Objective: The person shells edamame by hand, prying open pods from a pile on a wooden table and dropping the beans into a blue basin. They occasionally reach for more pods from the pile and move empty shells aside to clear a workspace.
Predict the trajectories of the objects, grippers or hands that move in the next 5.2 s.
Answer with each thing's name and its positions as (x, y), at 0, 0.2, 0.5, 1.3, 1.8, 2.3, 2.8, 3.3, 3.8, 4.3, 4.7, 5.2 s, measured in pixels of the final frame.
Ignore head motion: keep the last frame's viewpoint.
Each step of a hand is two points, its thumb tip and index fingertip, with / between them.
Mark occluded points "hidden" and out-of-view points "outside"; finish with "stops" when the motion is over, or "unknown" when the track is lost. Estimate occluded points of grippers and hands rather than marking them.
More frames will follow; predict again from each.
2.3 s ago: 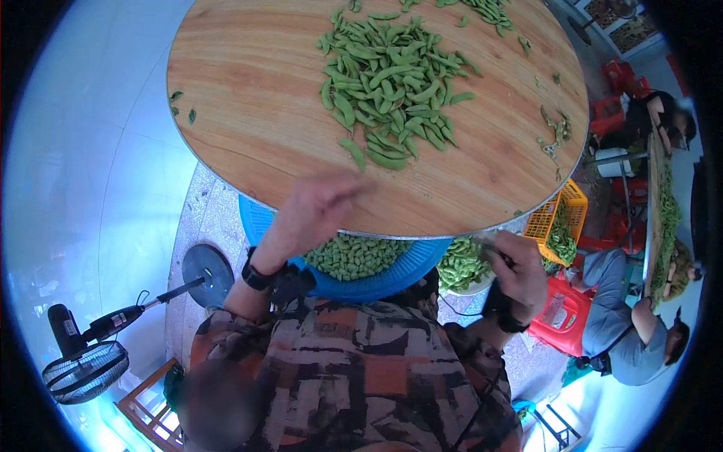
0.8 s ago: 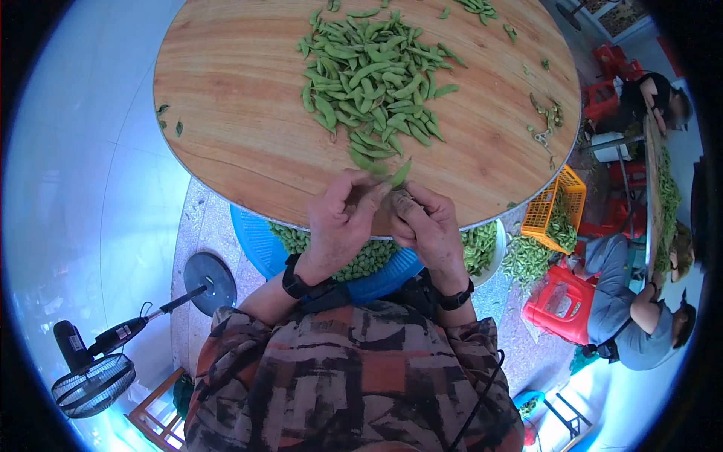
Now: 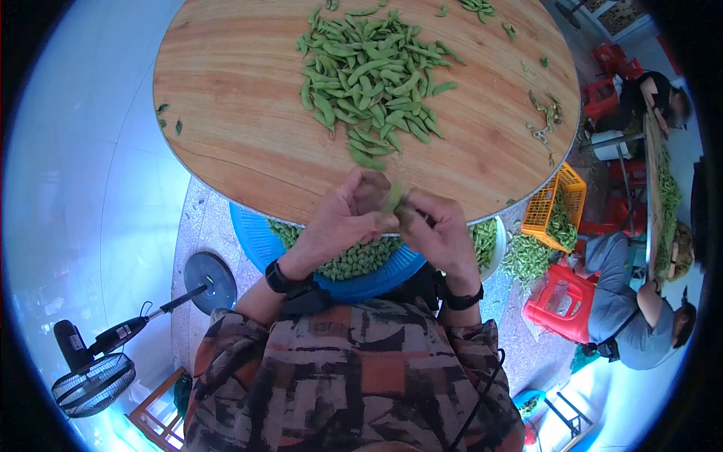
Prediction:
green edamame pod: (392, 198) (384, 198) (377, 212) hidden hidden hidden hidden hidden hidden hidden hidden hidden
green edamame pod: (366, 160) (366, 160) (366, 160) (371, 164) (380, 164) (384, 185) (385, 182) (377, 186) (383, 188) (438, 198) hidden hidden
green edamame pod: hidden hidden hidden hidden hidden hidden hidden hidden hidden hidden (376, 149) (393, 169)
left hand: (393, 206)/(389, 190) (388, 210)/(371, 211) (373, 208)/(382, 204) (353, 168)/(363, 150) (358, 184)/(365, 163) (370, 202)/(378, 190) (380, 191)/(380, 190) (366, 184)/(384, 168) (363, 188)/(393, 168) (375, 242)/(394, 245) (350, 155)/(358, 142) (368, 178)/(377, 165)
right hand: (401, 212)/(391, 212) (397, 222)/(390, 215) (390, 221)/(383, 216) (505, 244)/(498, 230) (400, 189)/(390, 174) (402, 187)/(392, 180) (399, 192)/(392, 187) (391, 198)/(388, 180) (394, 195)/(391, 177) (452, 202)/(448, 185) (481, 213)/(473, 198) (402, 185)/(393, 169)

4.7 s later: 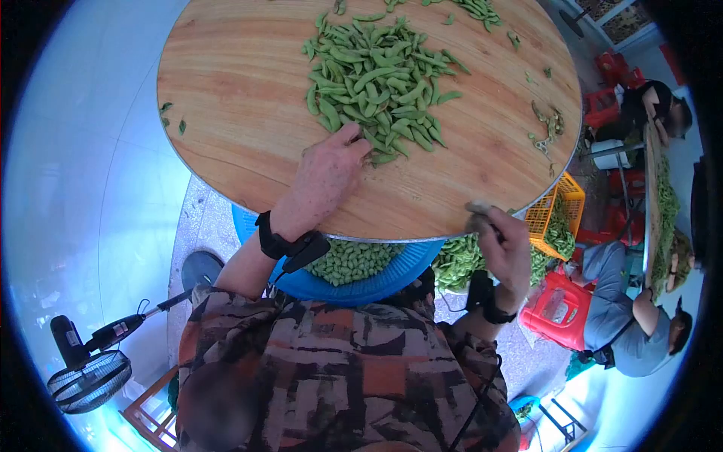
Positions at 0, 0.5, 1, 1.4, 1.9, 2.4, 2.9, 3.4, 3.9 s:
green edamame pod: (381, 157) (397, 178) (401, 196) (397, 193) (406, 190) (401, 192) (400, 191) (410, 198) hidden
left hand: (355, 162)/(363, 149) (372, 185)/(382, 173) (384, 204)/(389, 199) (380, 195)/(388, 182) (391, 204)/(403, 188) (393, 209)/(382, 208) (396, 199)/(396, 191) (377, 231)/(394, 201) (350, 148)/(361, 135)
right hand: (482, 223)/(474, 208) (406, 193)/(397, 177) (415, 201)/(400, 191) (404, 206)/(401, 193) (422, 197)/(419, 187) (407, 205)/(396, 204) (407, 208)/(398, 214) (417, 212)/(410, 200) (497, 235)/(492, 224)

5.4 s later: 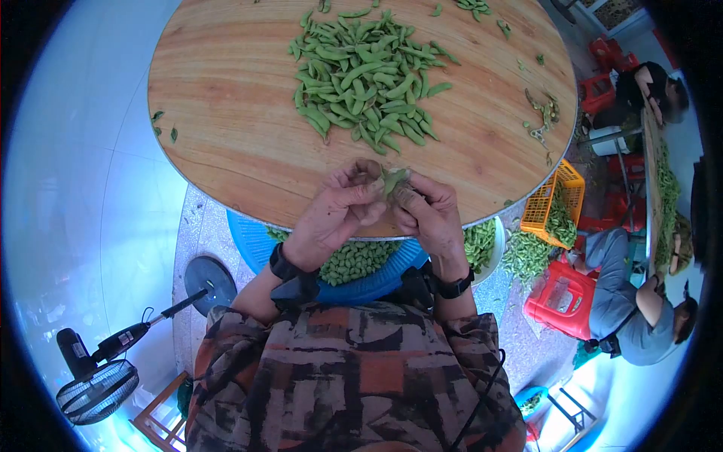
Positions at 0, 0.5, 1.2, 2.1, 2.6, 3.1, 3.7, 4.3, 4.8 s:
green edamame pod: (392, 181) (394, 182) (392, 180) (490, 248) hidden hidden hidden hidden hidden
green edamame pod: hidden hidden hidden hidden (370, 135) (392, 174) (393, 196) (387, 182) (390, 180)
left hand: (375, 186)/(380, 168) (382, 197)/(391, 168) (377, 197)/(391, 160) (333, 149)/(389, 168) (361, 145)/(375, 129) (375, 182)/(382, 172) (390, 203)/(392, 205) (376, 192)/(390, 178) (375, 194)/(375, 195)
right hand: (400, 189)/(388, 182) (398, 201)/(396, 200) (394, 189)/(399, 191) (504, 259)/(490, 246) (518, 225)/(512, 213) (414, 191)/(407, 173) (406, 203)/(397, 190) (400, 189)/(399, 172) (399, 195)/(386, 188)

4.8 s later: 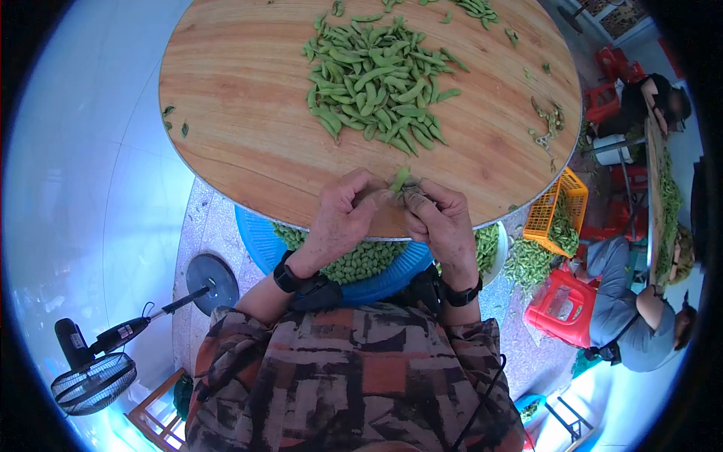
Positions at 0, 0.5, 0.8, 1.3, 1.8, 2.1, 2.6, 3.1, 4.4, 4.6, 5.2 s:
green edamame pod: (400, 181) (403, 190) (402, 191) (393, 189) (378, 194) (434, 225) hidden hidden hidden hidden hidden
green edamame pod: hidden hidden hidden hidden hidden hidden (341, 134) (399, 184) (394, 201) (388, 204) (376, 212)
left hand: (386, 194)/(385, 195) (384, 199)/(384, 199) (395, 200)/(398, 198) (380, 206)/(380, 183) (363, 208)/(385, 184) (365, 241)/(391, 231) (327, 142)/(342, 123) (395, 193)/(395, 188) (389, 204)/(389, 210) (377, 192)/(389, 200) (365, 194)/(386, 183)
right hand: (408, 195)/(396, 189) (411, 199)/(397, 186) (408, 206)/(399, 198) (398, 206)/(399, 205) (391, 207)/(387, 193) (448, 232)/(438, 222) (486, 226)/(479, 213) (419, 198)/(408, 179) (413, 205)/(401, 191) (400, 213)/(392, 189) (391, 213)/(388, 195)

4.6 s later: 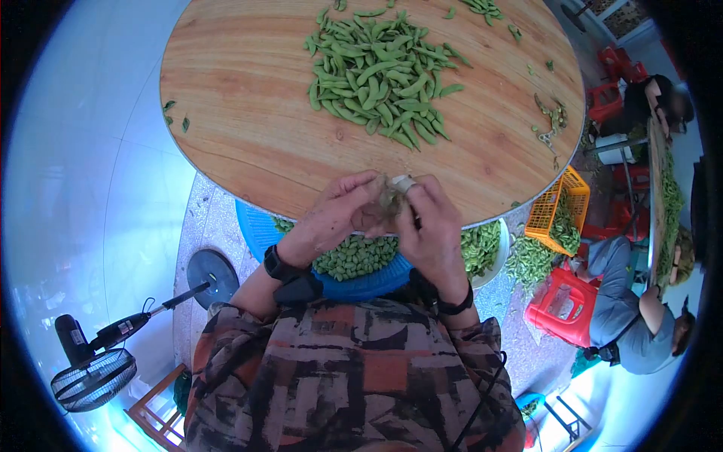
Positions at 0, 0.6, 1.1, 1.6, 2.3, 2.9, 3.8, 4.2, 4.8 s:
left hand: (379, 186)/(391, 195) (366, 189)/(389, 178) (380, 257)/(392, 246) (397, 203)/(393, 189) (397, 206)/(392, 201) (391, 198)/(392, 198) (398, 217)/(398, 209) (392, 199)/(404, 198) (377, 246)/(393, 246)
right hand: (402, 208)/(394, 184) (393, 208)/(390, 190) (504, 255)/(492, 242) (424, 204)/(412, 192) (417, 201)/(403, 186) (412, 211)/(400, 200) (404, 206)/(400, 188) (410, 197)/(409, 174) (494, 242)/(486, 233)

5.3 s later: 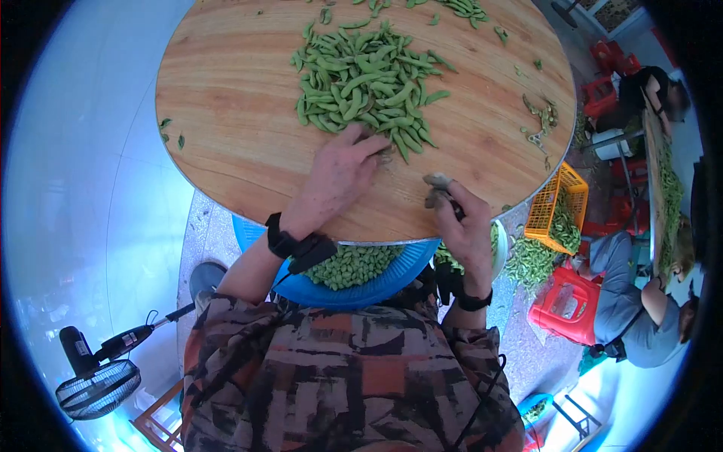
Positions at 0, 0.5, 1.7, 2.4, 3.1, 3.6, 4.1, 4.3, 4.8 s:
green edamame pod: (382, 151) (393, 181) (381, 194) hidden hidden hidden hidden hidden hidden
green edamame pod: hidden hidden hidden (405, 134) (401, 176) (391, 182) (412, 192) hidden hidden
left hand: (371, 157)/(384, 142) (381, 192)/(377, 187) (367, 201)/(381, 186) (391, 149)/(405, 140) (386, 179)/(379, 174) (378, 202)/(385, 170) (373, 215)/(381, 178) (356, 248)/(377, 232) (351, 138)/(347, 128)
right hand: (440, 199)/(433, 180) (404, 193)/(390, 183) (394, 202)/(390, 194) (472, 207)/(462, 191) (405, 185)/(392, 175) (394, 203)/(396, 209) (417, 207)/(410, 197) (489, 258)/(478, 248) (448, 207)/(439, 190)

